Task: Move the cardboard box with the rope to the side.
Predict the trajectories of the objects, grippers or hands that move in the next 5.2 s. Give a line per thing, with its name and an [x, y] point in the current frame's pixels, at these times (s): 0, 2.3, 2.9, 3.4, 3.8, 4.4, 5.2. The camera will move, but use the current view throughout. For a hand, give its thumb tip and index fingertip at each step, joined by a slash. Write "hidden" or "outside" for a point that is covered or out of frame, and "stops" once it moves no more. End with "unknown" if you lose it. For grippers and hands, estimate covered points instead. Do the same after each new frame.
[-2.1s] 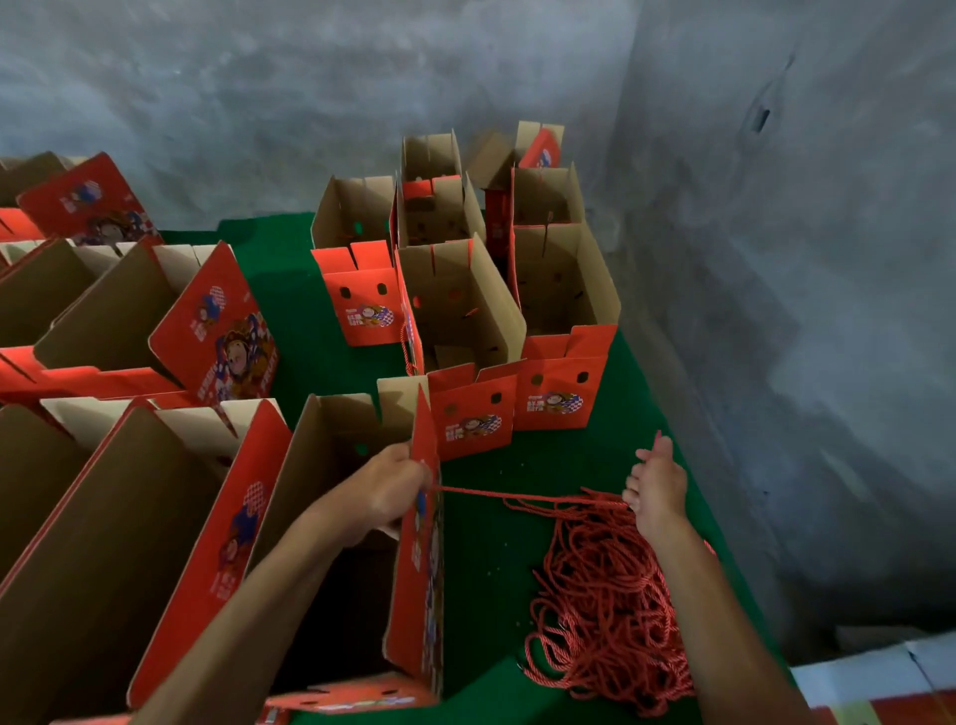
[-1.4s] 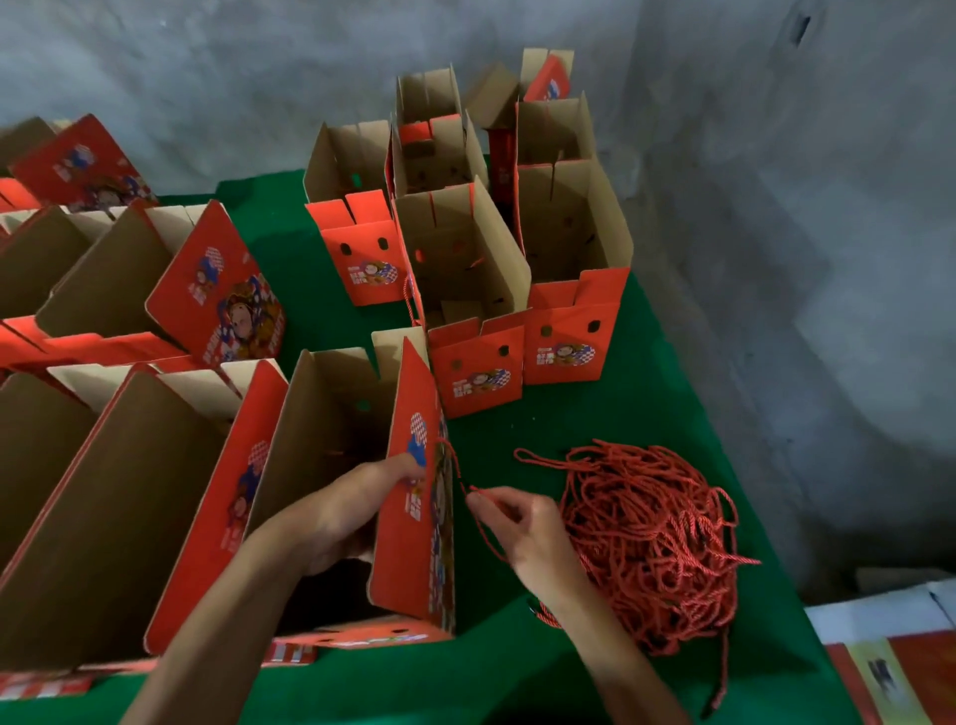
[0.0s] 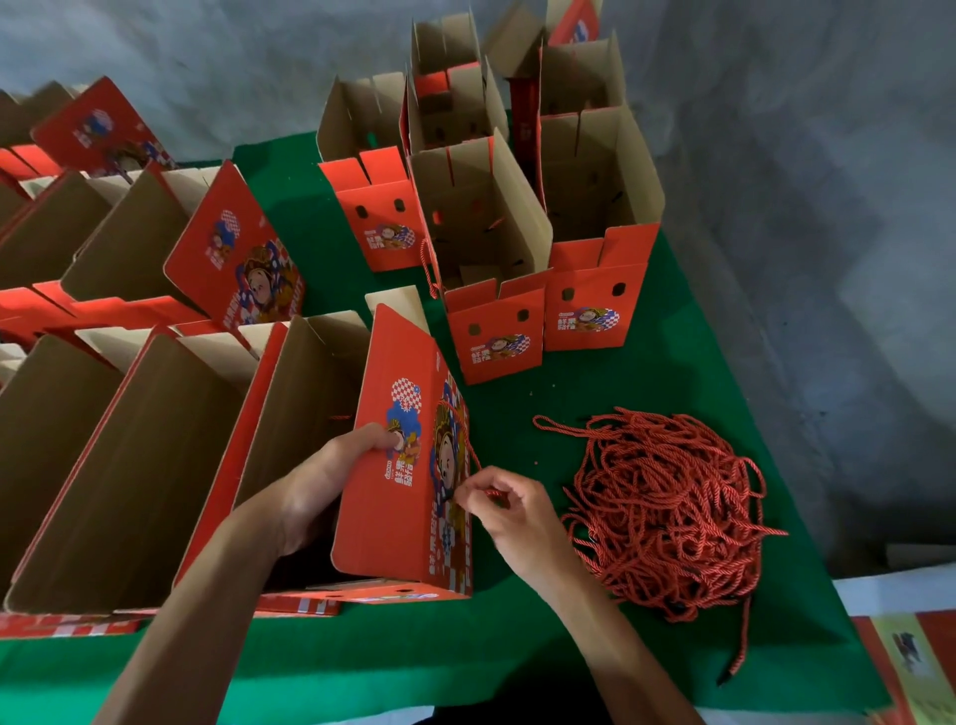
red cardboard box: [366, 456] [339, 463] [347, 462] [334, 464] [337, 464] [353, 456] [319, 452]
red rope: [478, 475] [430, 457] [440, 443] [435, 434] [442, 438] [445, 439] [433, 456]
left hand: [400, 433]/[410, 448] [390, 389]/[410, 418] [401, 378]/[417, 414] [383, 379]/[411, 407] [387, 381]/[417, 410] [451, 497]/[441, 468] [480, 510]/[458, 464]
right hand: [465, 496]/[458, 509] [438, 470]/[429, 485] [451, 469]/[441, 489] [443, 467]/[440, 498] [451, 470]/[447, 500] [447, 461]/[432, 524] [546, 440]/[555, 445]

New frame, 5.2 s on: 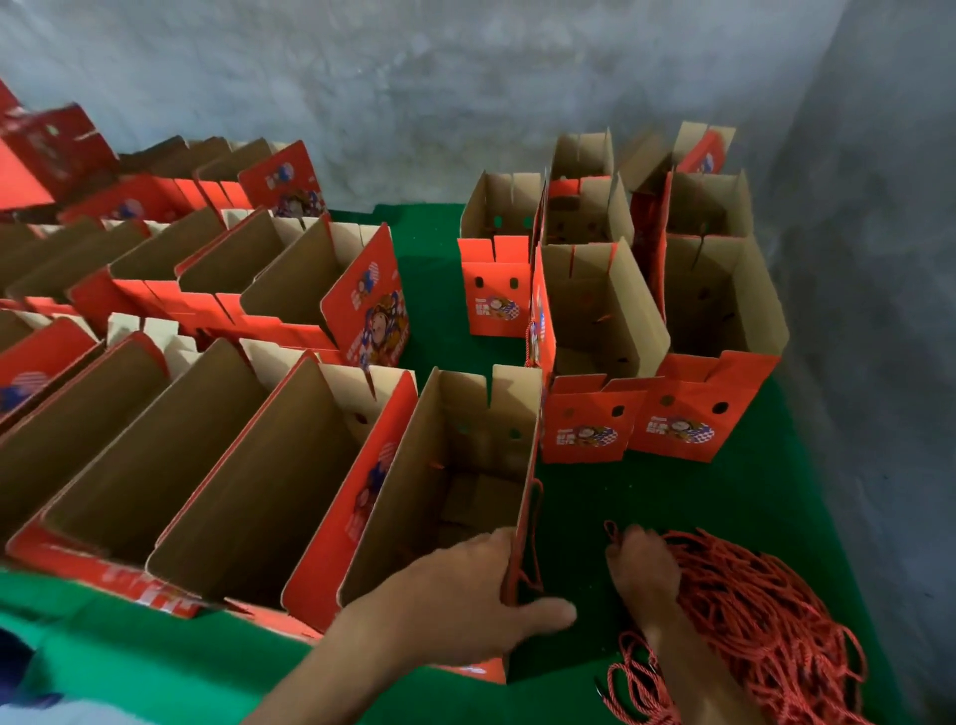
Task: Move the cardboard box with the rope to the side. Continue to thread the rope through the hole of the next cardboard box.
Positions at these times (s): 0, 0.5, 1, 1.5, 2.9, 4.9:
red cardboard box: [456, 508] [463, 453] [477, 334] [483, 291] [483, 301] [483, 301]
red cardboard box: [284, 486] [284, 486] [284, 486] [284, 486] [401, 527] hidden
red rope: [612, 532] [562, 521] [553, 517] [566, 480] [552, 522] [586, 594]
left hand: [583, 606]/[551, 549] [458, 533]/[466, 531] [475, 386]/[489, 358] [468, 330]/[479, 311] [485, 478]/[496, 471] unknown
right hand: [617, 542]/[625, 550] [552, 519]/[560, 525] [562, 511]/[562, 517] [559, 450]/[562, 451] [539, 527]/[560, 527] [523, 507]/[513, 534]

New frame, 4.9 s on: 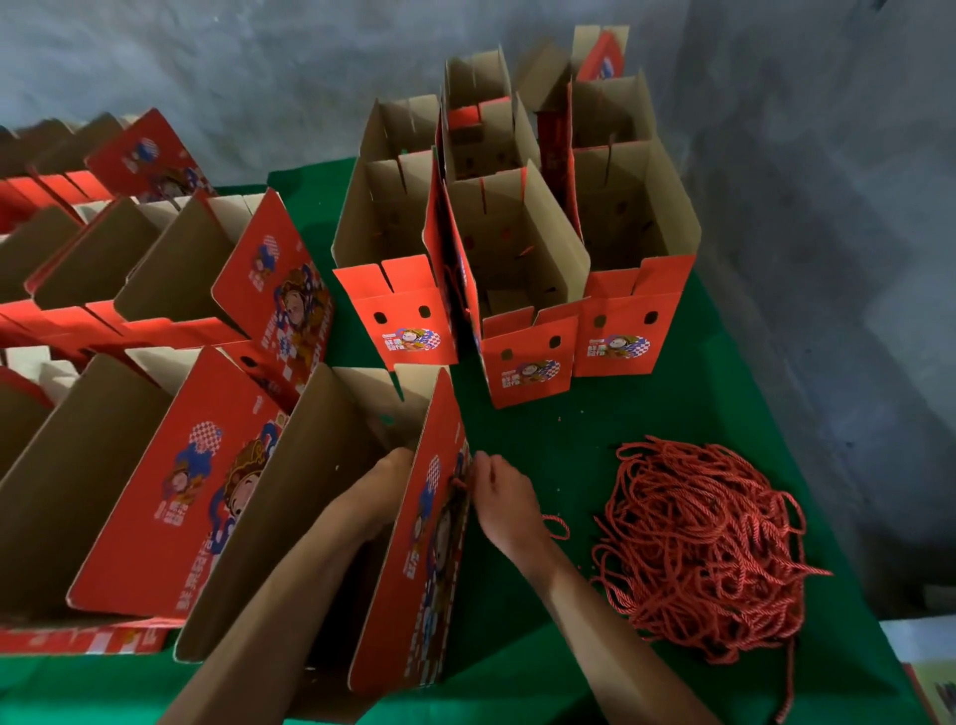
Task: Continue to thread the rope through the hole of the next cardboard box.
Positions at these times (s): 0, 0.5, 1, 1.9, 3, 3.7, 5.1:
red cardboard box: hidden [349, 533] [349, 506] [360, 464] [360, 461] [352, 475] [425, 508]
red rope: [550, 525] [485, 511] [465, 470] [453, 498] [456, 480] [450, 509] hidden
red rope: hidden hidden hidden hidden hidden [597, 600] [562, 494]
right hand: [477, 457]/[472, 485] [500, 478]/[503, 492] [478, 444]/[475, 454] [455, 501]/[446, 517] [441, 496]/[448, 512] [597, 521]/[590, 531] [563, 486]/[560, 475]

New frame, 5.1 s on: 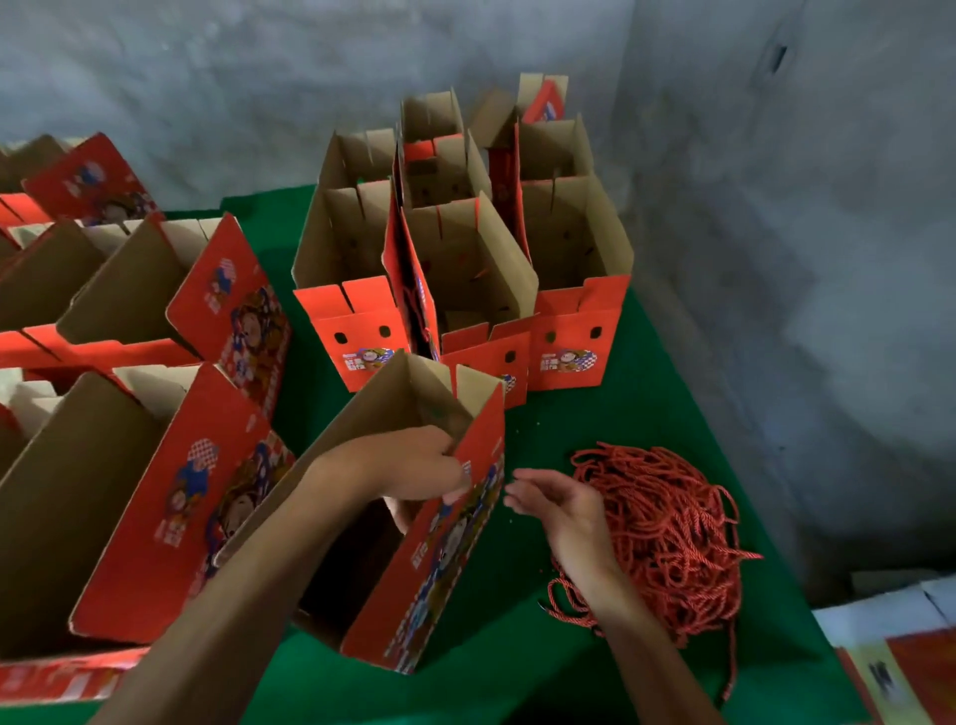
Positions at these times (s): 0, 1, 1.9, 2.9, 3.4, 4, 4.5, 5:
red cardboard box: [388, 516] [374, 514] [374, 512] [307, 465] [325, 448] [325, 448] [332, 450] [334, 446]
red rope: [520, 496] [480, 473] [493, 442] [449, 489] [437, 449] [415, 460] [420, 466] [426, 439]
left hand: [449, 493]/[456, 485] [437, 468]/[440, 474] [422, 397]/[444, 461] [384, 461]/[377, 460] [395, 421]/[411, 421] [381, 395]/[393, 443] [384, 392]/[392, 443] [373, 472]/[372, 476]
right hand: [520, 488]/[517, 478] [473, 465]/[462, 483] [501, 445]/[499, 440] [467, 476]/[476, 484] [453, 456]/[450, 458] [413, 486]/[410, 496] [421, 487]/[415, 504] [394, 483]/[393, 483]

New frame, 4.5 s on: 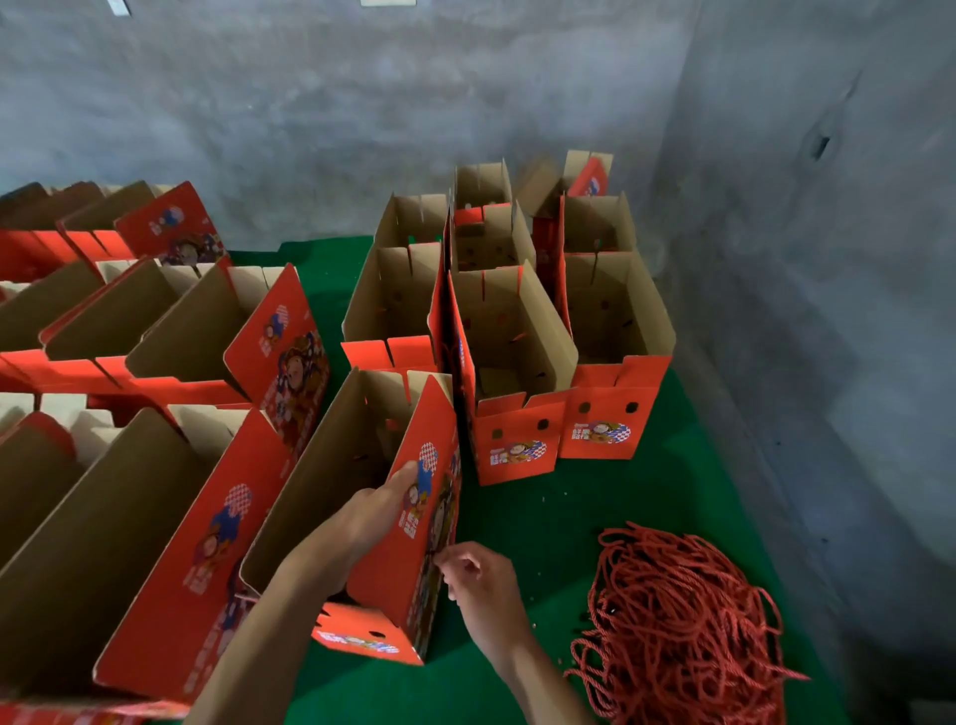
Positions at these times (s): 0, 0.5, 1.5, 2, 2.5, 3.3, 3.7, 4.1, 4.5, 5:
red cardboard box: [366, 516] [368, 510] [370, 458] [381, 421] [397, 365] [401, 350] stops
red cardboard box: [131, 556] [131, 556] [131, 556] [126, 563] [235, 554] [392, 569] [397, 573] [395, 575] [388, 583] [384, 586]
red rope: [448, 538] [458, 511] [440, 451] hidden hidden hidden hidden hidden hidden hidden
red rope: hidden hidden hidden hidden hidden hidden hidden [608, 553] [523, 519] [554, 556]
left hand: [419, 457]/[421, 507] [400, 537]/[397, 539] [374, 455]/[392, 435] [240, 469]/[227, 452] [317, 460]/[324, 433] [499, 491]/[503, 452] [490, 497]/[502, 492] [479, 502]/[488, 496] [470, 509]/[479, 491] [463, 510]/[467, 488]
right hand: [445, 557]/[437, 574] [419, 551]/[418, 550] [390, 545]/[425, 496] [373, 493]/[376, 514] [391, 420]/[389, 437] [545, 540]/[540, 547] [596, 562]/[590, 550] [607, 538]/[607, 540] [520, 525]/[519, 520] [523, 575]/[518, 558]

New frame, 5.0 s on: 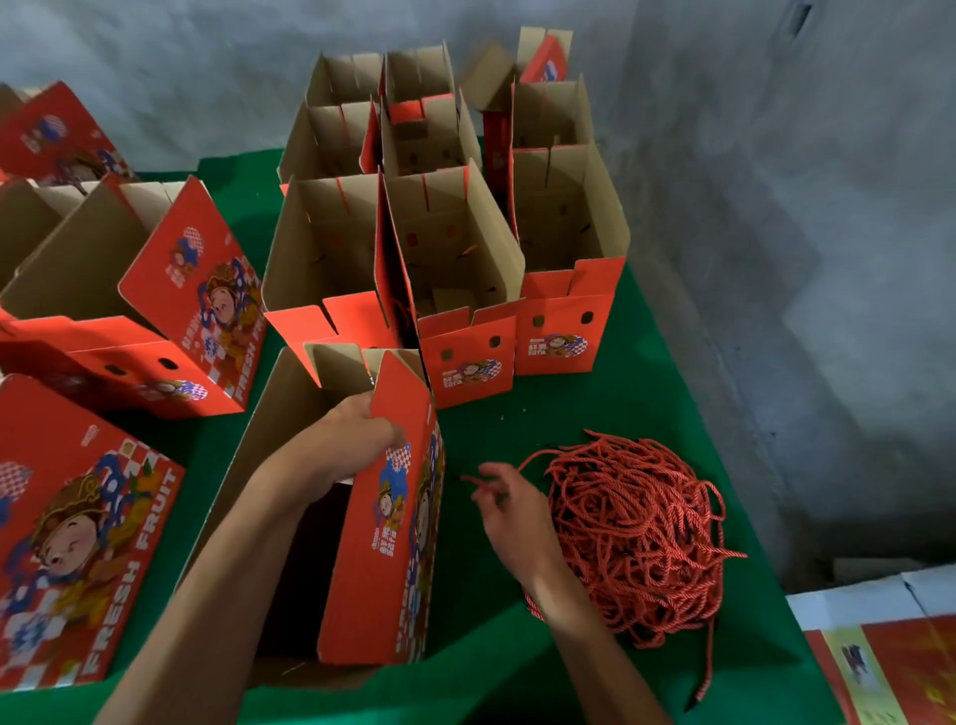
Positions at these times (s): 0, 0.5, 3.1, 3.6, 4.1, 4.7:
red cardboard box: [329, 516] [324, 512] hidden [291, 524] [282, 526] [285, 515]
red rope: [508, 471] [518, 505] [512, 476] [438, 410] [474, 453] [465, 482]
right hand: [477, 491]/[471, 476] [487, 534]/[496, 532] [419, 467]/[418, 432] [436, 400]/[437, 439] [499, 460]/[513, 438] [465, 543]/[468, 535]

